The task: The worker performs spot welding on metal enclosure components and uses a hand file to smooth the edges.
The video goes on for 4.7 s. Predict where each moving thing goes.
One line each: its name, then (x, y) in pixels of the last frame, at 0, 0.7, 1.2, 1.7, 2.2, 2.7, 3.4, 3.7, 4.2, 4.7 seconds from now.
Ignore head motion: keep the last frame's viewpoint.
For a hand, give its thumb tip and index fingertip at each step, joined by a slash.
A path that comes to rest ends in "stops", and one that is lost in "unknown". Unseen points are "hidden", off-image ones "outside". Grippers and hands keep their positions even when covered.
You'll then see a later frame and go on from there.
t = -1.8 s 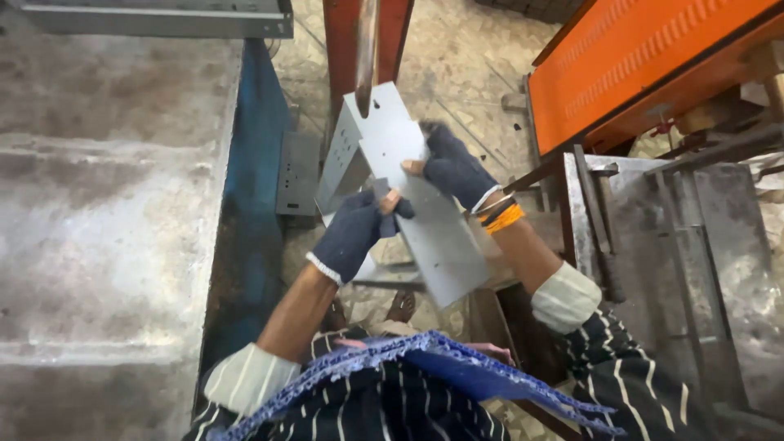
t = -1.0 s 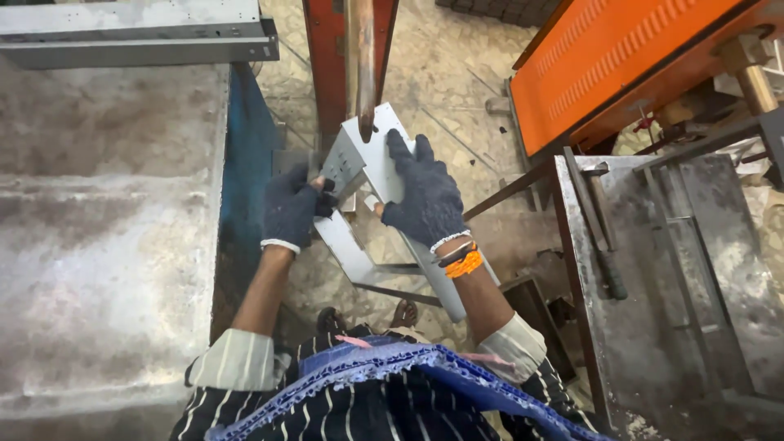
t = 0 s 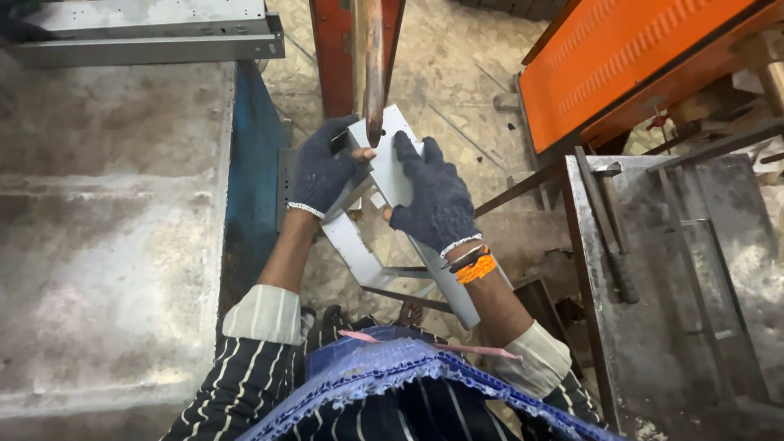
grey sheet-metal enclosure frame: (398, 218) (401, 220) (404, 222) (403, 227) (403, 218) (399, 219) (406, 219) (410, 217) (413, 221) (418, 227)
left hand: (374, 155)/(356, 122) (372, 149)/(361, 124) (376, 151)/(363, 128) (381, 153)/(354, 108) (369, 142)/(365, 121) (358, 137)/(359, 127) (355, 139)/(354, 131) (355, 142)/(355, 133) (354, 138)/(352, 131) (359, 147)/(355, 138)
right hand: (387, 218)/(403, 134) (391, 217)/(404, 134) (390, 217)/(406, 140) (391, 220)/(405, 147) (397, 214)/(417, 137) (386, 212)/(406, 140) (388, 218)/(403, 145) (390, 216)/(404, 146) (390, 214)/(402, 146) (391, 223)/(405, 156)

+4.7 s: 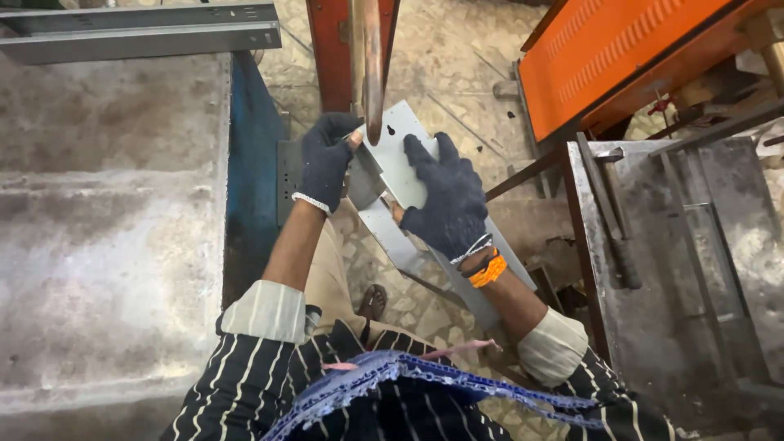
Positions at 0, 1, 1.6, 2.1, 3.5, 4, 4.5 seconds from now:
left hand: (360, 134)/(355, 125) (363, 138)/(356, 129) (368, 141)/(360, 138) (369, 152)/(367, 129) (408, 163)/(367, 126) (402, 169)/(367, 131) (401, 173)/(368, 134)

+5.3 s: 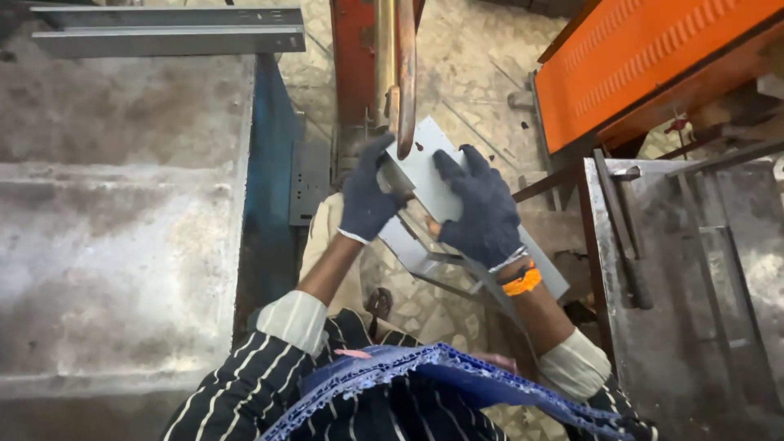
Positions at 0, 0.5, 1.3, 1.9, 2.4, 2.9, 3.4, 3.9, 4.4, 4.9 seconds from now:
grey sheet-metal enclosure frame: (453, 218) (468, 205) (444, 236) (429, 242) (434, 265) (481, 275) (510, 269) (376, 239) (388, 244) (400, 260)
small flat metal strip (file): hidden hidden hidden hidden hidden (370, 225) (380, 227) (395, 230) (423, 235) (299, 164)
left hand: (414, 196)/(390, 142) (426, 196)/(385, 153) (412, 201)/(392, 149) (410, 208)/(405, 152) (383, 233)/(395, 193) (362, 208)/(364, 210) (387, 195)/(391, 194) (458, 237)/(463, 217) (416, 260)/(401, 225) (285, 174)/(288, 178)
right hand: (432, 222)/(442, 156) (448, 226)/(437, 155) (427, 237)/(438, 171) (414, 234)/(479, 167) (421, 266)/(472, 193) (494, 303)/(588, 215) (603, 302)/(682, 212) (451, 271)/(455, 244) (452, 268)/(464, 266) (478, 266)/(500, 272)

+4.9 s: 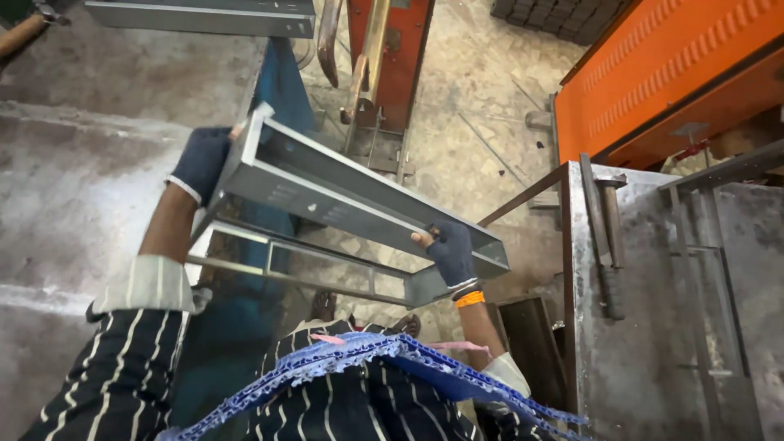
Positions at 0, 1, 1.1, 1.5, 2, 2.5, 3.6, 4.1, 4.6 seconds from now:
grey sheet-metal enclosure frame: (337, 220) (267, 238) (259, 220) (253, 175) (254, 161) (234, 165) (258, 172) (251, 169) (251, 169)
small flat metal strip (file): (251, 120) (251, 143) (237, 131) (249, 84) (239, 65) (245, 114) (340, 111) (322, 83) hidden
left hand: (234, 127)/(241, 133) (245, 157)/(258, 177) (231, 143)/(249, 164) (237, 94)/(254, 119) (231, 73)/(243, 101) (218, 117)/(232, 124) (259, 125)/(257, 104) (256, 117)/(259, 97) (260, 117)/(259, 100)
right hand: (412, 235)/(436, 245) (350, 194)/(347, 186) (338, 175)/(342, 154) (285, 171)/(337, 95) (281, 153)/(315, 75) (279, 145)/(326, 92) (344, 116)/(339, 98) (327, 83)/(324, 74) (298, 131)/(313, 74)

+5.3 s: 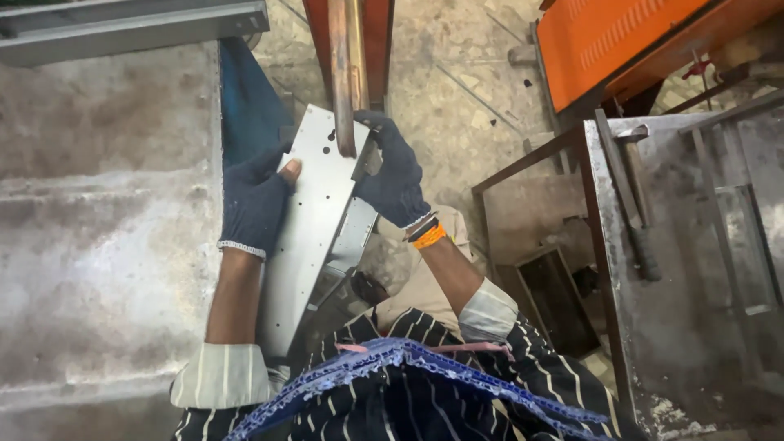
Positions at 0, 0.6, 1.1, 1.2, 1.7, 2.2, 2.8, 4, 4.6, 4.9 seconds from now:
grey sheet-metal enclosure frame: (310, 227) (310, 237) stops
left hand: (297, 165)/(289, 147) (297, 175)/(292, 160) (295, 182)/(292, 161) (298, 184)/(291, 166) (295, 180)/(285, 165) (298, 183)/(291, 162) stops
right hand: (337, 168)/(361, 118) (336, 183)/(361, 129) (353, 191)/(361, 135) (364, 167)/(357, 136) (366, 154)/(363, 136) (366, 154)/(366, 136) (370, 155)/(369, 144) (344, 180)/(370, 133) (342, 185)/(366, 135) (348, 189)/(370, 138)

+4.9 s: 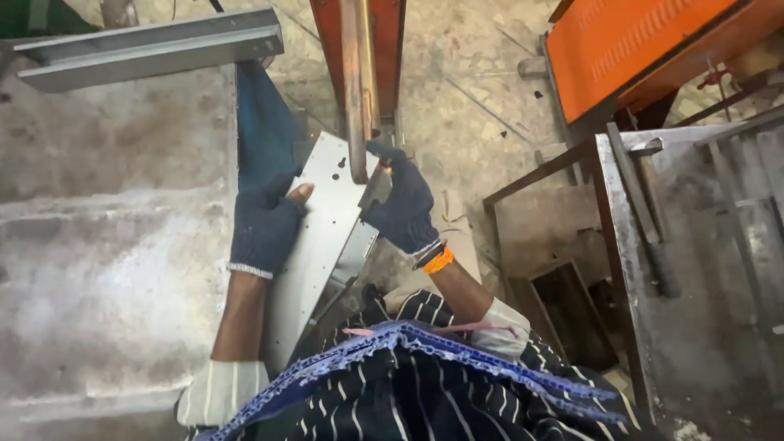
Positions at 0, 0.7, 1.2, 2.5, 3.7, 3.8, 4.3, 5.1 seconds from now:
grey sheet-metal enclosure frame: (316, 245) (318, 226) (285, 224) (334, 280) (431, 287) (449, 287) (481, 266) (748, 321)
small flat metal strip (file): hidden hidden hidden hidden (491, 226) (521, 235) (586, 211) (604, 143)
left hand: (307, 188)/(300, 172) (312, 166)/(307, 148) (310, 158)/(283, 131) (322, 201)/(324, 229) (492, 238)/(479, 204) (512, 241)/(504, 231) (575, 221)/(558, 239) (605, 151)/(609, 162)
right hand: (353, 195)/(374, 145) (363, 190)/(383, 135) (363, 231)/(387, 167) (419, 218)/(419, 209) (523, 229)/(520, 216) (553, 253)/(548, 229) (546, 315)/(558, 301) (742, 265)/outside

